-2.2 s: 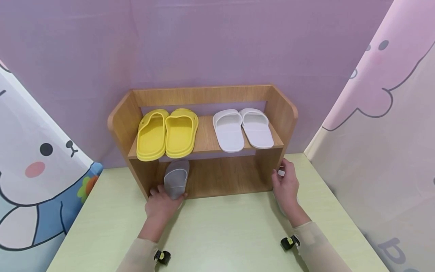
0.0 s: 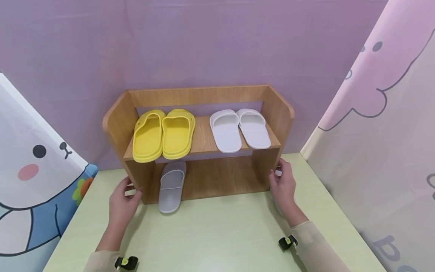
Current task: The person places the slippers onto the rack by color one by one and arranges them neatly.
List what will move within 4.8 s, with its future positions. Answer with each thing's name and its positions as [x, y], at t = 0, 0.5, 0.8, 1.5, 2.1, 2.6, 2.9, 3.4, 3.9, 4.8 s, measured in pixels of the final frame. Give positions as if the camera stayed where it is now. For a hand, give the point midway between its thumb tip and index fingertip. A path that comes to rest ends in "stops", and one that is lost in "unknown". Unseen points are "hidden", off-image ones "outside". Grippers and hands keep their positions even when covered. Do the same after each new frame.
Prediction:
gray slipper: hidden [280, 193] [280, 193] [280, 193] [281, 191] [281, 191] [282, 190] [285, 179] [290, 168] [299, 159]
right hand: [273, 165] [273, 165] [280, 172] [288, 191] [282, 198] [283, 201] [284, 200] [287, 191] [290, 183] [297, 177]

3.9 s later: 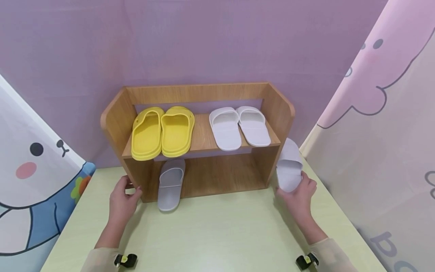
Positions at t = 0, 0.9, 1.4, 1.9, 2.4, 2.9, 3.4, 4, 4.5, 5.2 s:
gray slipper: [290, 166] [299, 157] [302, 155] [304, 156] [291, 159] [274, 162] [259, 166] [245, 172] [232, 178] [219, 184]
right hand: [289, 181] [296, 175] [299, 174] [299, 176] [290, 178] [277, 181] [266, 184] [256, 189] [246, 194] [233, 198]

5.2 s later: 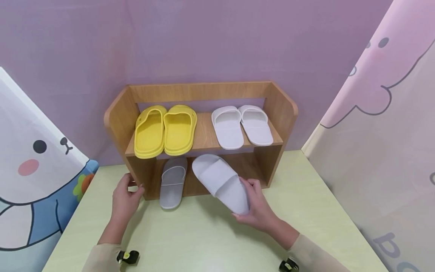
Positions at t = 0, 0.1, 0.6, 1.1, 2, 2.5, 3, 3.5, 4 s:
gray slipper: [222, 183] [221, 182] [218, 178] [214, 175] [203, 172] [200, 175] [198, 178] [195, 180] [194, 181]
right hand: [235, 197] [234, 196] [227, 190] [219, 185] [207, 183] [203, 185] [200, 191] [196, 194] [193, 195]

